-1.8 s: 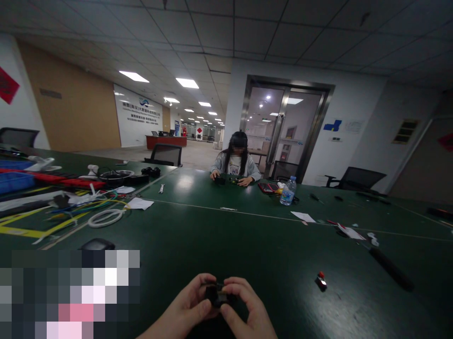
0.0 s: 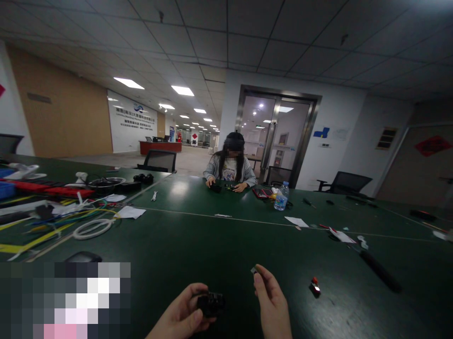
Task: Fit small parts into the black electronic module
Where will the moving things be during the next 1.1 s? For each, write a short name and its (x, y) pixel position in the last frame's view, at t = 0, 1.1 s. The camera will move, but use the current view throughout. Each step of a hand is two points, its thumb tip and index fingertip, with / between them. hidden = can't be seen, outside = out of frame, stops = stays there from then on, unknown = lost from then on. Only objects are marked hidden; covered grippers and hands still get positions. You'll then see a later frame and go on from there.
small gray metallic part: (254, 270) (217, 310)
left hand: (202, 309)/(207, 290) (203, 320)/(210, 293)
right hand: (257, 272)/(256, 266) (218, 320)/(214, 307)

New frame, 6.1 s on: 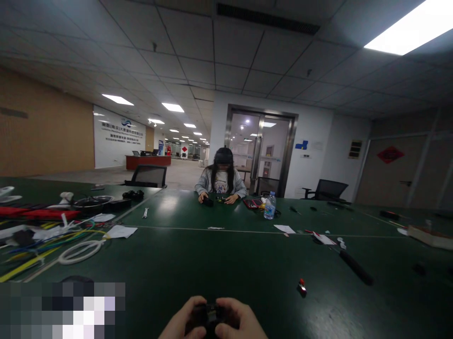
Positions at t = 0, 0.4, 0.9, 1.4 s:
small gray metallic part: (212, 315) (214, 317) (212, 323) (210, 329)

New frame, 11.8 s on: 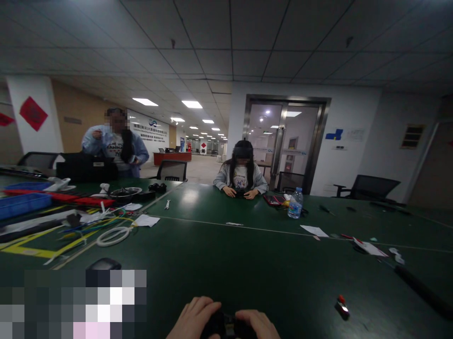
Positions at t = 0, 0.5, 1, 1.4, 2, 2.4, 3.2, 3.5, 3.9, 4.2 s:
black electronic module: (220, 325) (220, 325) (220, 331) (220, 328) (218, 328) (220, 323) (219, 314) stops
small gray metallic part: hidden hidden (228, 327) (229, 332) (229, 331) (239, 317) (266, 289) (279, 287) stops
left hand: outside/(223, 307) outside/(224, 304) outside/(224, 313) outside/(225, 317) outside/(225, 319) outside/(223, 315) (213, 334)/(219, 306) (213, 333)/(220, 306) (216, 329)/(219, 304) (215, 327)/(218, 305)

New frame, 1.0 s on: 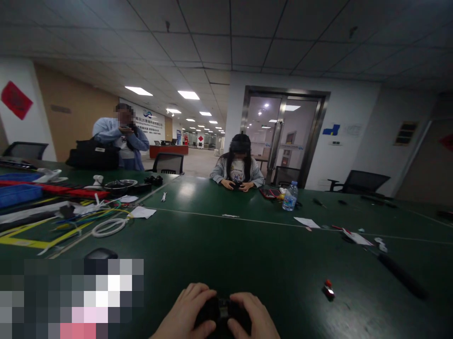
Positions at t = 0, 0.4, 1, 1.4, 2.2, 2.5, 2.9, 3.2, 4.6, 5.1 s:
black electronic module: (216, 313) (216, 311) (214, 310) (216, 306) (215, 298) (213, 297) (214, 297) (213, 296) (215, 304) (212, 310)
small gray metallic part: (224, 310) (224, 314) (224, 313) (234, 300) (260, 275) (272, 273) (273, 274) (271, 273) (227, 305) (222, 313)
left hand: (209, 326)/(219, 297) (208, 326)/(221, 300) (210, 326)/(221, 302) (210, 325)/(219, 299) (209, 315)/(215, 291) (209, 315)/(215, 291) (211, 311)/(215, 289) (211, 309)/(214, 290) (211, 327)/(219, 296) (214, 329)/(220, 300)
right hand: (237, 328)/(229, 301) (230, 328)/(222, 306) (229, 325)/(220, 312) (236, 307)/(230, 295) (264, 277)/(262, 267) (276, 276)/(274, 268) (276, 275)/(275, 268) (271, 275)/(272, 269) (229, 316)/(224, 302) (228, 329)/(220, 306)

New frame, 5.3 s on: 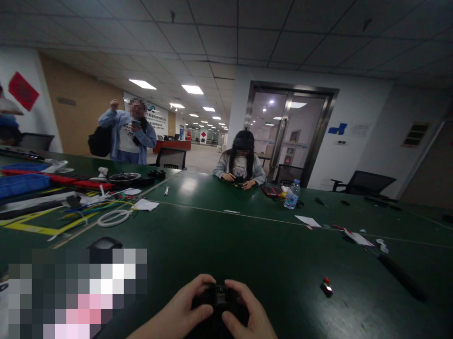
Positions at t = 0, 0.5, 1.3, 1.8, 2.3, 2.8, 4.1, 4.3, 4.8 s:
small gray metallic part: (221, 298) (222, 297) (221, 297) (220, 297) (220, 301) (219, 302) (236, 283) (240, 277) (253, 268)
left hand: (213, 313)/(220, 289) (210, 312)/(218, 279) (212, 315)/(219, 284) (214, 313)/(218, 281) (208, 314)/(219, 287) stops
right hand: (229, 318)/(223, 283) (228, 311)/(224, 287) (228, 311)/(224, 286) (229, 313)/(224, 286) (231, 318)/(222, 295) (226, 317)/(219, 299) (237, 289)/(234, 279) (240, 282)/(239, 271) (254, 273)/(252, 264)

